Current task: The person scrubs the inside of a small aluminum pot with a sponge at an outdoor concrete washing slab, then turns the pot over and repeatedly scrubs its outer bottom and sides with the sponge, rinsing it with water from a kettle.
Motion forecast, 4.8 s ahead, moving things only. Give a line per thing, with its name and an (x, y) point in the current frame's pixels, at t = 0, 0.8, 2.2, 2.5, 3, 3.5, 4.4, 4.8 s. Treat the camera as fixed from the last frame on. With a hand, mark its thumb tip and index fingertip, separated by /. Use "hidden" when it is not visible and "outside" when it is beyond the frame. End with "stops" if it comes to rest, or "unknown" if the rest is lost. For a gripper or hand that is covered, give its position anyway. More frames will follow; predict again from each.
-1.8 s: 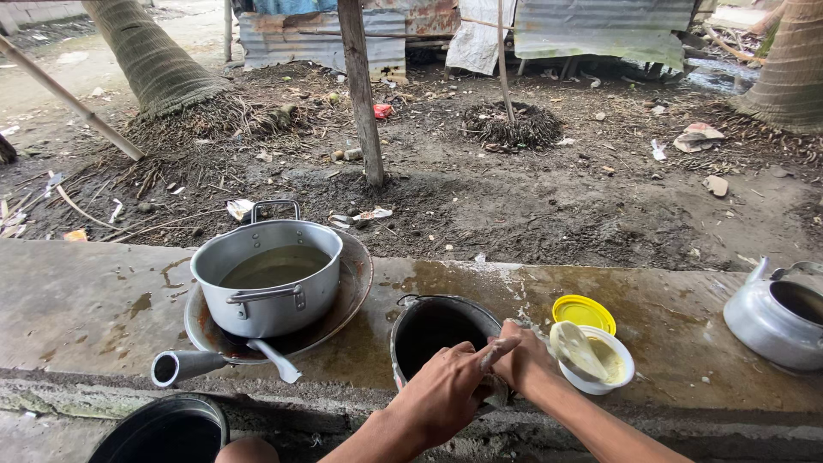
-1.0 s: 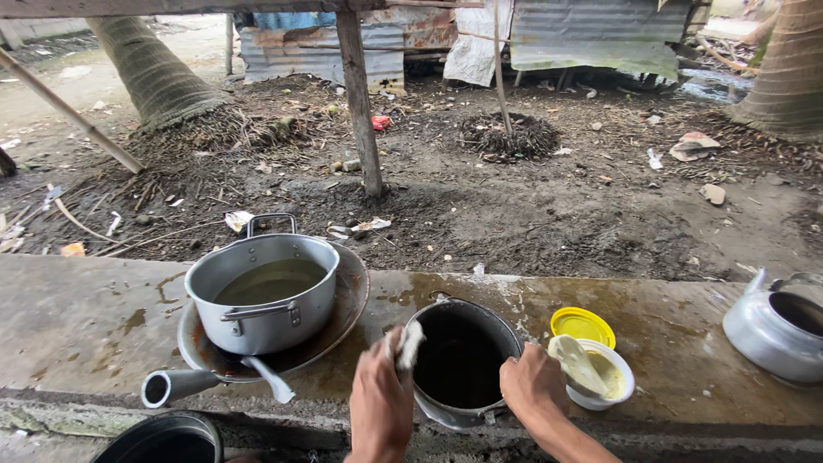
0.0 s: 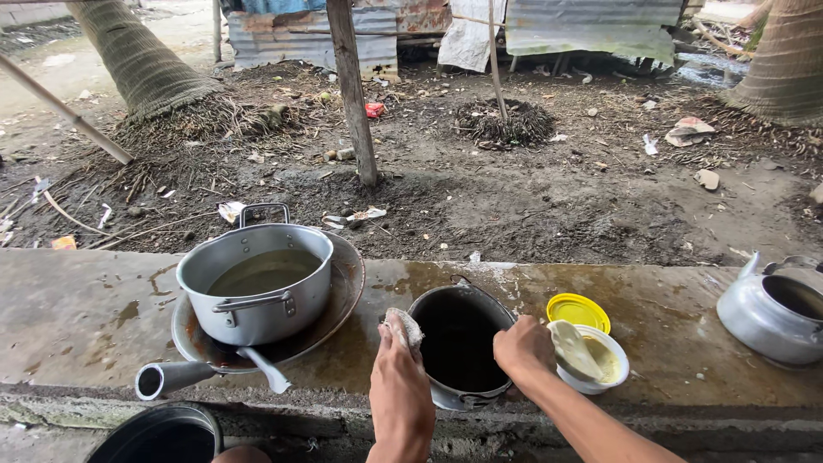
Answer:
worn gray scrubbing sponge: (406, 331) (427, 351) (430, 331) (430, 351) (469, 386) (440, 376) hidden hidden
left hand: (407, 345)/(383, 311) (422, 364)/(413, 327) (409, 306)/(412, 315) (410, 347)/(409, 339) (452, 376)/(453, 371) (416, 360)/(428, 355) (431, 321)/(403, 271) (426, 301)/(427, 287)
right hand: (509, 334)/(520, 337) (509, 341)/(518, 344) (508, 334)/(517, 345) (507, 335)/(519, 340) (504, 334)/(519, 337) (506, 340)/(520, 338) (516, 345)/(532, 332) (505, 361)/(517, 368)

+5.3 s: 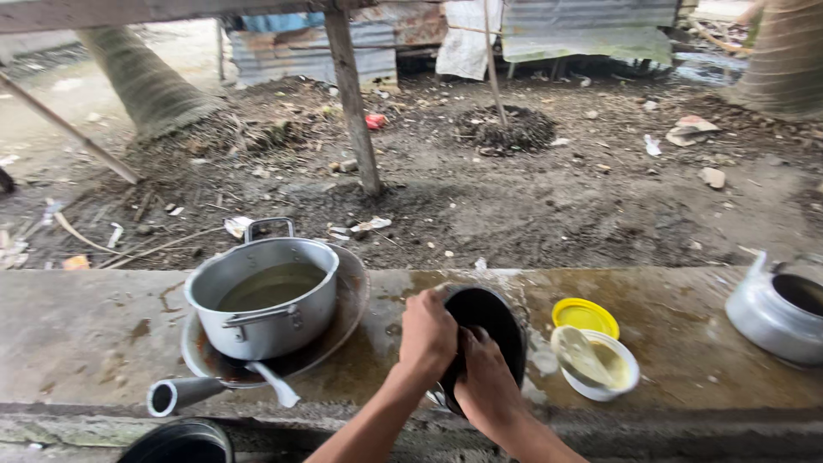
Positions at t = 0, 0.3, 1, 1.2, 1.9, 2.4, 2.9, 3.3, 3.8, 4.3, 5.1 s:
small aluminum pot with dark interior: (476, 345) (474, 340) (471, 339) (475, 350) (484, 339) (469, 344) (464, 338) (452, 339) (460, 339) (464, 352) (473, 333)
worn gray scrubbing sponge: (477, 337) hidden hidden hidden hidden hidden hidden hidden hidden (449, 394) (492, 367)
left hand: (431, 307)/(442, 283) (429, 305)/(442, 284) (444, 289)/(447, 296) (465, 295)/(465, 303) (471, 291)/(470, 297) (455, 289)/(453, 297) (452, 303)/(452, 283) (455, 295)/(476, 283) (466, 296)/(491, 284) (465, 298)/(490, 288) (455, 295)/(468, 273)
right hand: (462, 357)/(456, 342) (452, 388)/(452, 387) (465, 406)/(460, 393) (482, 410)/(492, 408) (416, 395)/(430, 367) (414, 403)/(422, 380) (461, 403)/(471, 380) (441, 420)/(461, 398) (436, 423)/(449, 380) (433, 440)/(437, 392) (455, 420)/(473, 374)

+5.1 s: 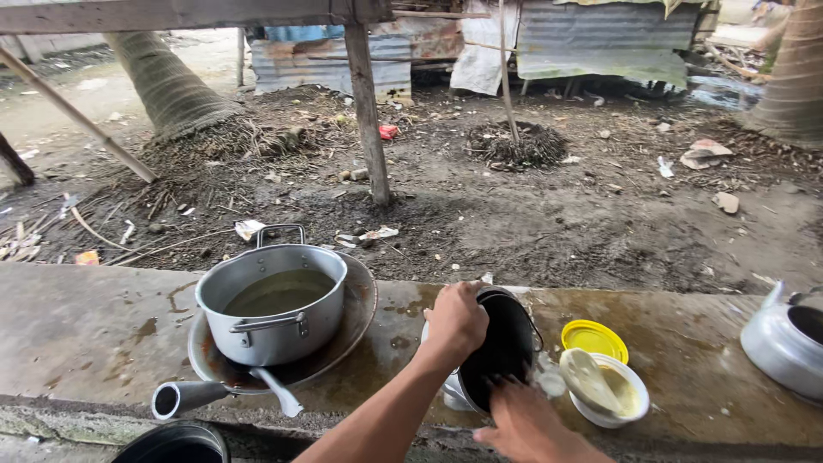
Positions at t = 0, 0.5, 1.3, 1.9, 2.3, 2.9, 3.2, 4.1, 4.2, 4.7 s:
small aluminum pot with dark interior: (486, 347) (497, 350) (477, 362) (458, 361) (459, 353) (459, 365) (487, 341) (484, 352) stops
worn gray scrubbing sponge: (504, 382) hidden hidden hidden (490, 375) (479, 396) hidden hidden hidden hidden
left hand: (468, 308)/(481, 286) (495, 306)/(511, 292) (486, 316)/(471, 301) (462, 311)/(484, 287) (455, 303)/(473, 280) (467, 316)/(488, 298) (463, 319)/(478, 279) (459, 301)/(470, 300) (462, 302)/(468, 303) (484, 305)/(489, 309)
right hand: (466, 436)/(484, 389) (488, 436)/(504, 393) (454, 421)/(457, 393) (412, 451)/(443, 377) (465, 459)/(470, 388) (467, 441)/(462, 399) (449, 405)/(459, 378) (434, 431)/(461, 392) (420, 411)/(434, 368) (435, 423)/(440, 386)

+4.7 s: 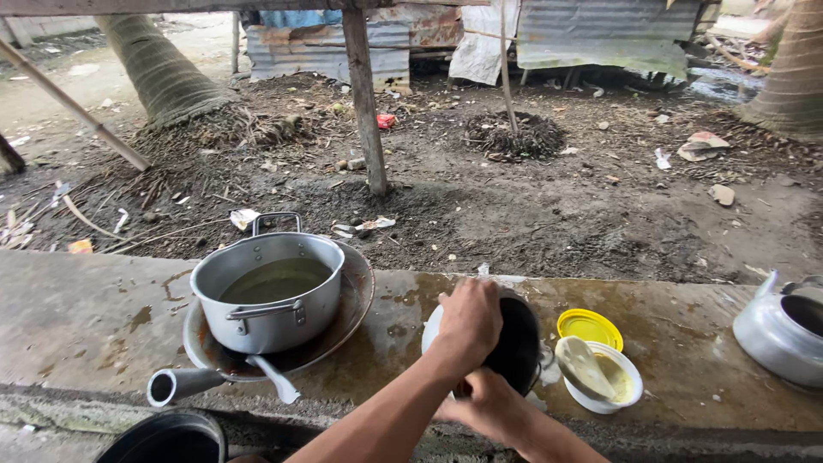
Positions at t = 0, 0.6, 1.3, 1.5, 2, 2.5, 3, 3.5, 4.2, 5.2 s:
small aluminum pot with dark interior: (486, 345) (474, 349) (482, 356) (483, 351) (491, 351) (490, 359) (490, 357) (463, 351) (461, 358) (485, 346)
left hand: (487, 301)/(492, 305) (477, 298)/(494, 290) (450, 301)/(464, 289) (479, 282)/(480, 295) (498, 284)/(494, 294) (501, 285)/(495, 301) (509, 285)/(502, 302) (479, 321)/(470, 296) (481, 317)/(503, 304) (487, 321)/(501, 291)
right hand: (436, 417)/(442, 381) (477, 442)/(481, 399) (467, 455)/(491, 420) (433, 430)/(459, 401) (432, 408)/(448, 368) (455, 451)/(465, 387) (453, 442)/(466, 388) (448, 404)/(457, 392) (456, 431)/(452, 402) (450, 381)/(460, 356)

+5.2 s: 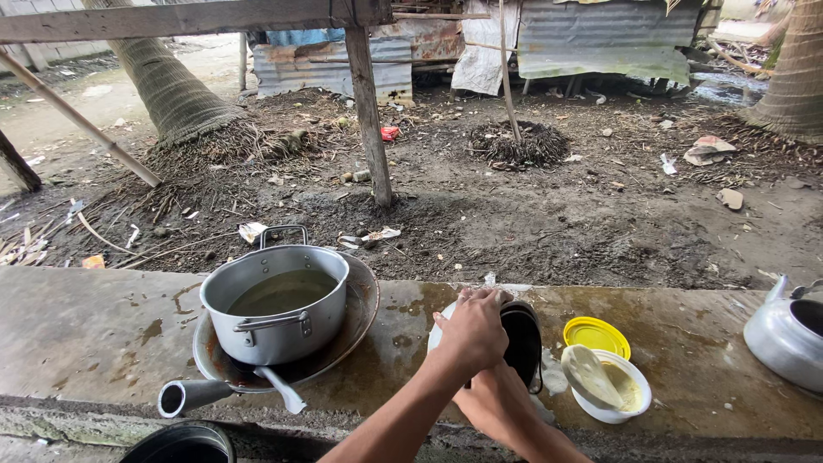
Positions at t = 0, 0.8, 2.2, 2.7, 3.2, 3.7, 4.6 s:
left hand: (490, 326)/(504, 296) (470, 294)/(491, 280) (452, 293)/(463, 281) (482, 308)/(485, 293) (460, 305)/(480, 290) (472, 300)/(481, 288) (479, 301)/(484, 306)
right hand: (454, 387)/(464, 362) (441, 410)/(461, 368) (425, 401)/(444, 375) (476, 414)/(493, 391) (461, 444)/(472, 388) (485, 435)/(486, 378) (442, 414)/(470, 388)

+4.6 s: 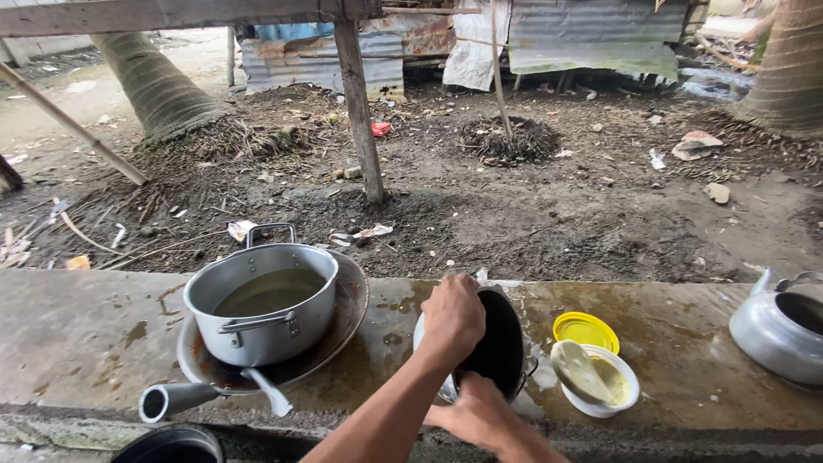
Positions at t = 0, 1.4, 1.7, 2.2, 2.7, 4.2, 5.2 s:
left hand: (468, 297)/(473, 302) (461, 290)/(469, 290) (466, 313)/(475, 290) (463, 303)/(474, 295) (477, 327)/(472, 282) (407, 330)/(406, 337) (414, 331)/(414, 328)
right hand: (432, 412)/(461, 385) (457, 442)/(487, 406) (453, 411)/(474, 395) (445, 455)/(469, 405) (488, 412)/(483, 397) (447, 402)/(469, 400) (481, 340)/(480, 340)

